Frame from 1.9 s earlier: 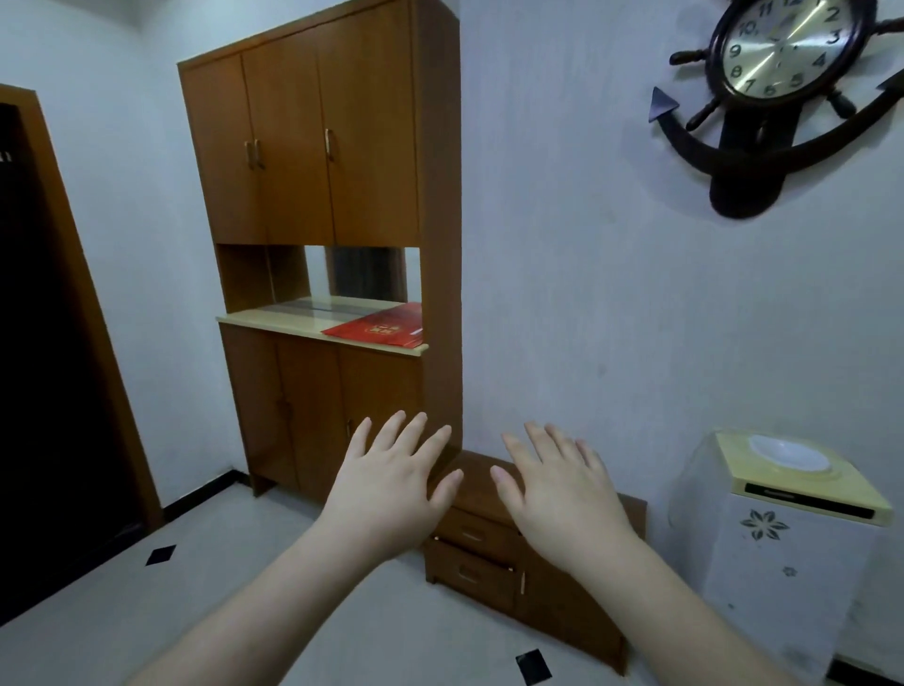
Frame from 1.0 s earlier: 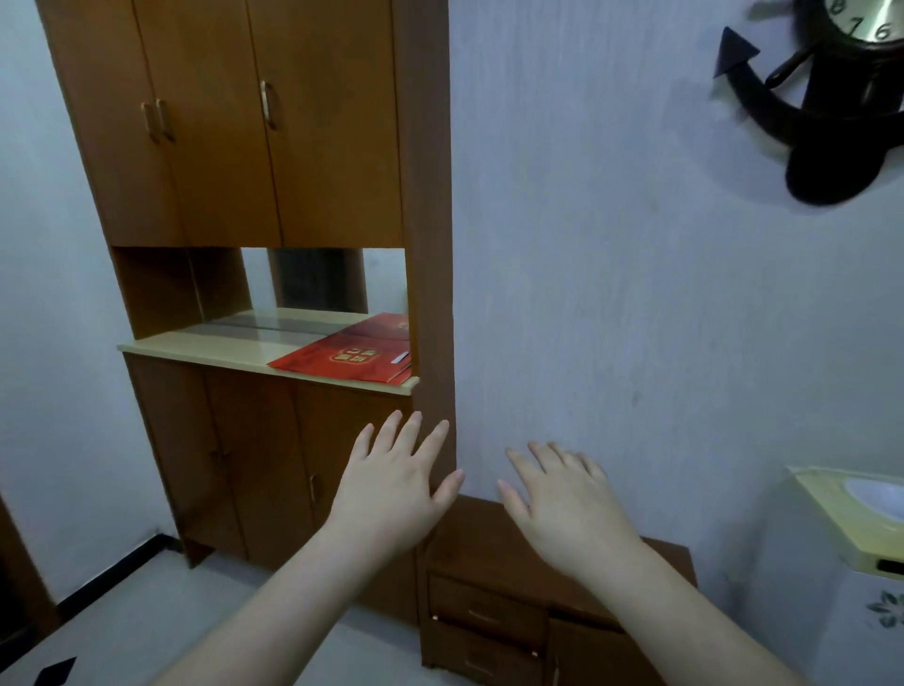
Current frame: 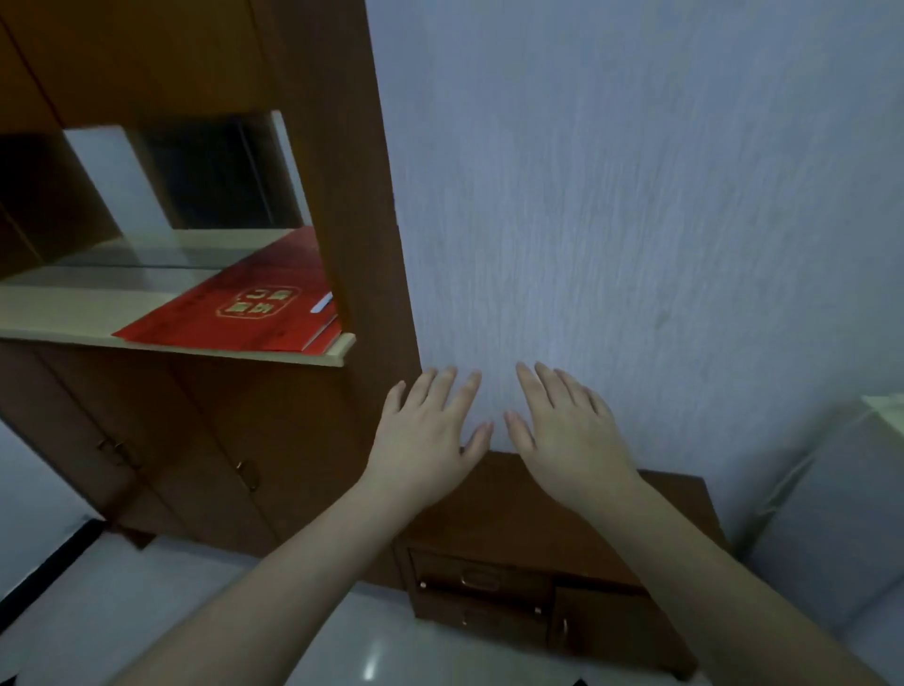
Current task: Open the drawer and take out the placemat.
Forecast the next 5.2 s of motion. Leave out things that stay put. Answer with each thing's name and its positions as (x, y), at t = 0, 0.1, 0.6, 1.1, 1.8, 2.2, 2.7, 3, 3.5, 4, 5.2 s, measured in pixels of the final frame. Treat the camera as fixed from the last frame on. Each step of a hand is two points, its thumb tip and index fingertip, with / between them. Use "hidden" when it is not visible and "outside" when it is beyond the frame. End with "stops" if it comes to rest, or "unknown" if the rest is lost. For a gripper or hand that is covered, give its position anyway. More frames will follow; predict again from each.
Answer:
wooden drawer with metal handle: (480, 579) (480, 579) (480, 579) (480, 579) (474, 583) (477, 586) (470, 590) (467, 597) (465, 608) stops
stack of floral placemats: hidden hidden hidden hidden hidden (472, 583) (472, 583) (472, 583) (472, 583) (472, 583) (468, 617)
left hand: (489, 415)/(476, 363) (470, 415)/(461, 372) (467, 460)/(463, 434) (453, 547)/(451, 527) (456, 586)/(459, 569) (447, 619)/(453, 583) (442, 634)/(446, 607) (442, 632)/(443, 628) (442, 651)/(435, 662) (437, 674)/(433, 677) unknown
right hand: (510, 409)/(524, 364) (493, 410)/(511, 375) (487, 456)/(498, 429) (484, 566)/(487, 546) (479, 604)/(484, 581) (476, 628)/(481, 605) (502, 631)/(503, 616) (498, 649)/(500, 636) outside/(496, 673) outside (488, 669)/(485, 659)

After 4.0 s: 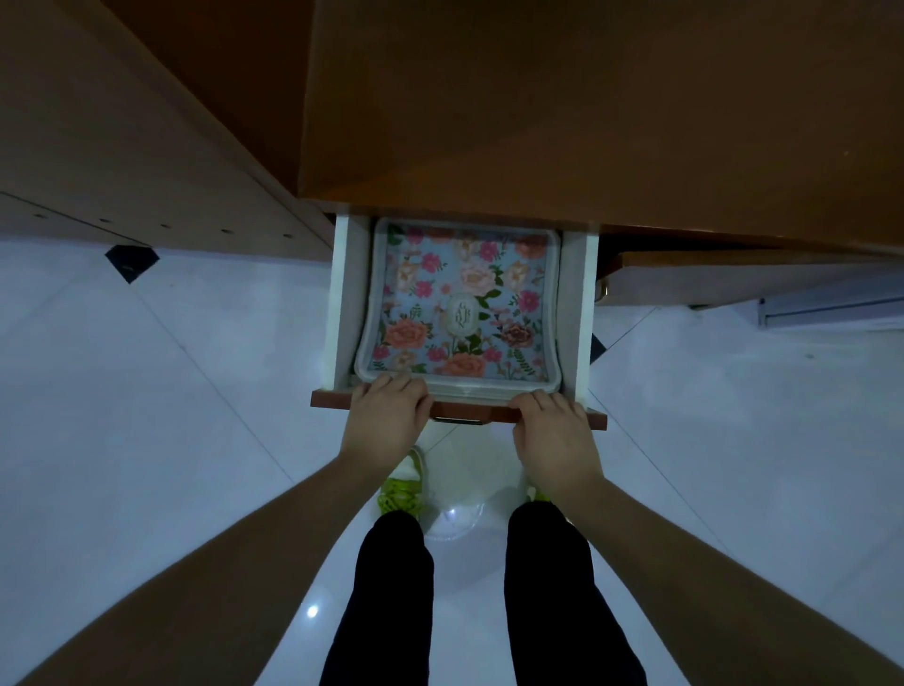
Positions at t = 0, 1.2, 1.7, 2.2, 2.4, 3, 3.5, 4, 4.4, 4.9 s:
stack of floral placemats: (460, 311) (460, 305) (457, 305) (455, 306) (454, 304) (453, 299) (461, 359) (470, 350) (473, 399) (452, 409)
right hand: (525, 434)/(518, 418) (501, 379)/(492, 361) (479, 381)/(467, 355) (462, 373)/(446, 345) (464, 370)/(451, 341) (471, 357)/(469, 336) (547, 366)/(540, 332) (537, 350)/(555, 315) (569, 374)/(570, 386) (557, 416)/(551, 424)

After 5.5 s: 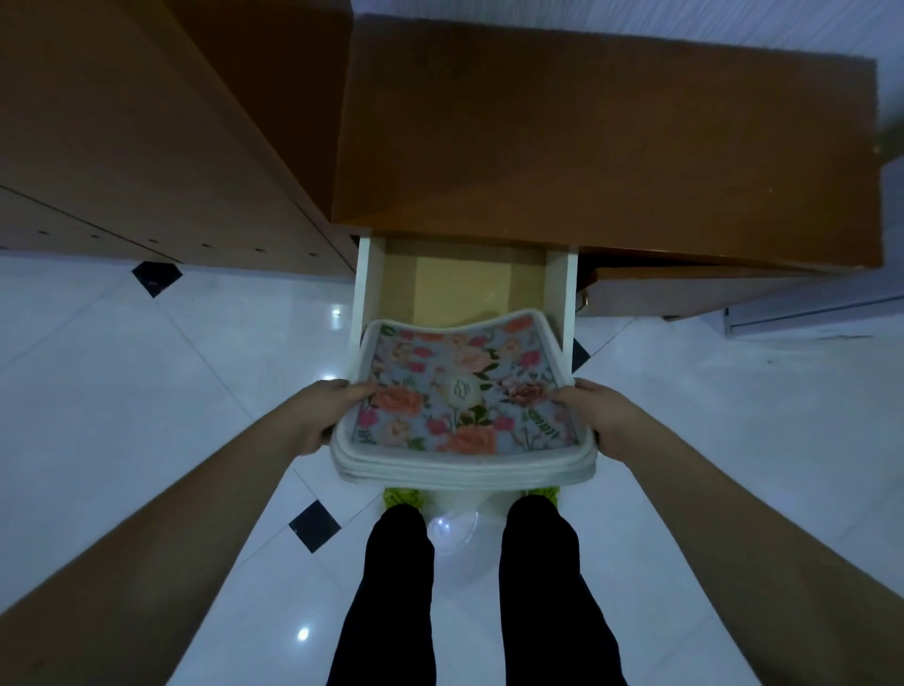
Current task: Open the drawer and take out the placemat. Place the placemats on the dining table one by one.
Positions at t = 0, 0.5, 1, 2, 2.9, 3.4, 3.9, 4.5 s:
stack of floral placemats: (463, 400) (445, 406) (357, 531) outside hidden hidden hidden hidden
left hand: (382, 384)/(378, 401) (316, 428)/(308, 376) (99, 524)/(131, 426) unknown
right hand: (549, 395)/(548, 396) (584, 443)/(586, 397) (621, 561)/(614, 484) outside unknown

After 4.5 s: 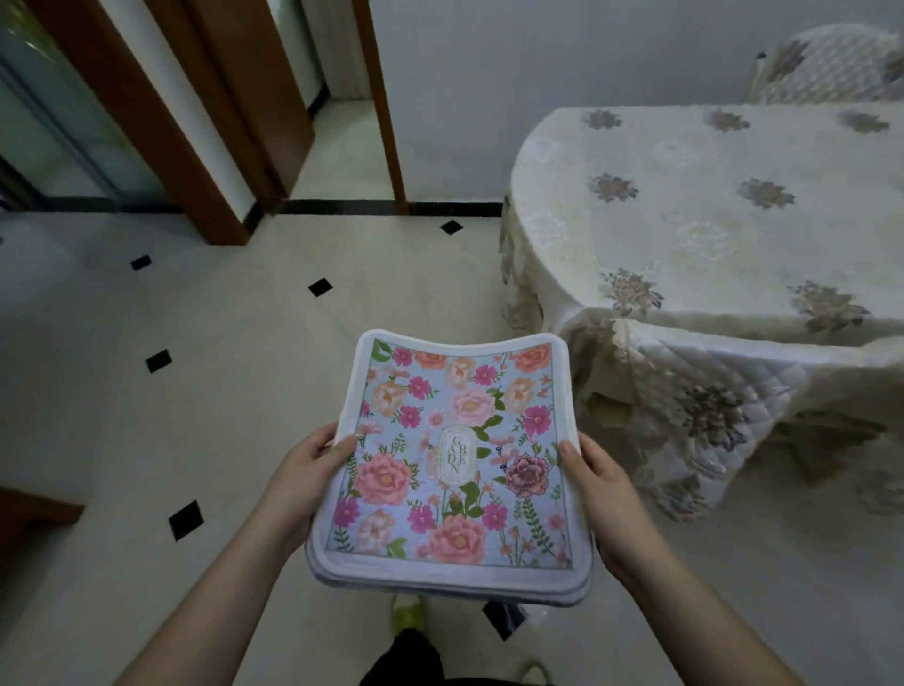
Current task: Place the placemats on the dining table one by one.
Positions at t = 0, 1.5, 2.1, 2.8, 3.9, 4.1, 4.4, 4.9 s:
stack of floral placemats: (455, 458) (397, 152) (364, 93) (482, 82) (523, 117) (516, 129) (524, 131) (526, 146)
left hand: (357, 436)/(364, 428) (343, 166)/(348, 172) (333, 105)/(339, 108) (458, 90)/(463, 96) (530, 126)/(540, 132) (520, 138)/(530, 143) (526, 140)/(537, 143) (529, 149)/(546, 145)
right hand: (562, 441)/(548, 431) (459, 165)/(463, 163) (425, 115)/(435, 114) (525, 118)/(540, 120) (528, 164)/(542, 171) (517, 178)/(531, 184) (527, 179)/(541, 186) (525, 200)/(545, 212)

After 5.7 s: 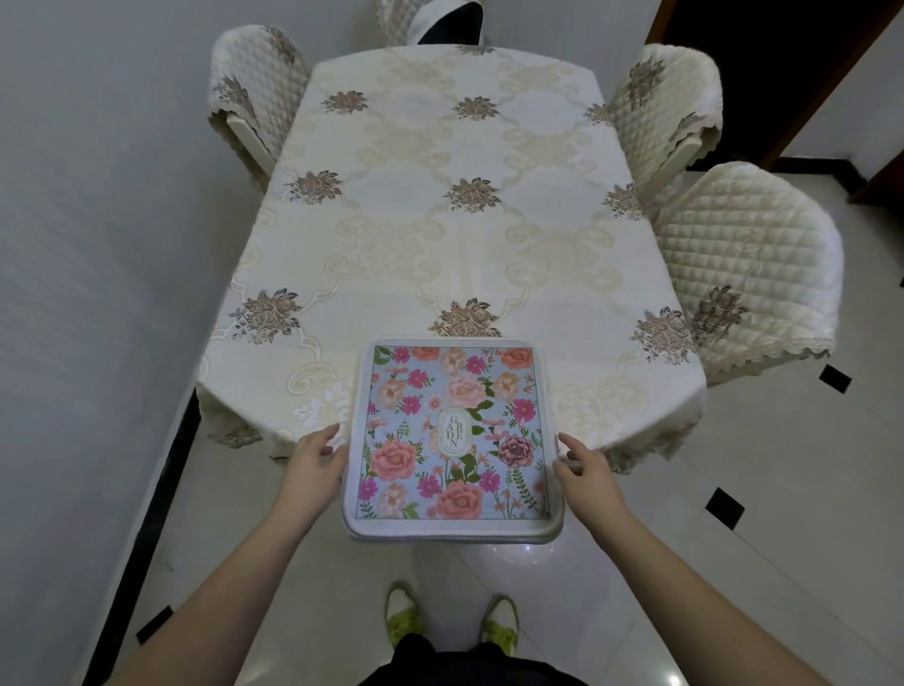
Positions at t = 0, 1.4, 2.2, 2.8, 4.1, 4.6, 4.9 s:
blue floral placemat: (453, 433) (448, 436) (535, 419) (588, 413) outside outside outside
left hand: (346, 441)/(335, 424) (375, 434)/(349, 400) (436, 415)/(413, 357) (475, 390)/(459, 326) outside outside outside
right hand: (557, 457)/(557, 433) (519, 430)/(541, 396) (639, 433)/(663, 386) (713, 444)/(751, 392) outside outside outside

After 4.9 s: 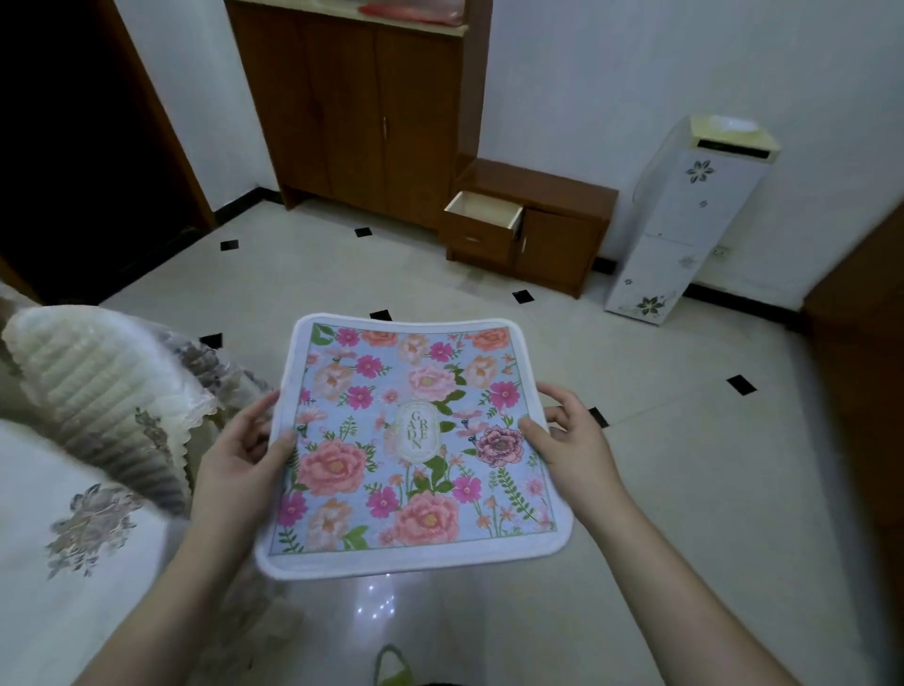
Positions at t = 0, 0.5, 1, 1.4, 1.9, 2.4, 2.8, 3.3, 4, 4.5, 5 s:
blue floral placemat: (418, 431) (395, 329) (420, 264) (372, 239) (239, 233) (134, 239) (85, 246) (21, 322) outside outside outside
left hand: (295, 430)/(283, 393) (296, 328)/(287, 297) (335, 265)/(327, 242) (291, 250)/(275, 225) (149, 265)/(125, 244) (43, 281)/(6, 265) (13, 295)/outside outside (10, 546)/outside (16, 549)/outside outside
right hand: (521, 417)/(531, 384) (486, 319)/(497, 294) (490, 251)/(496, 233) (435, 222)/(435, 204) (299, 200)/(293, 182) (192, 201)/(179, 184) (123, 207)/(100, 194) (18, 271)/outside outside outside outside

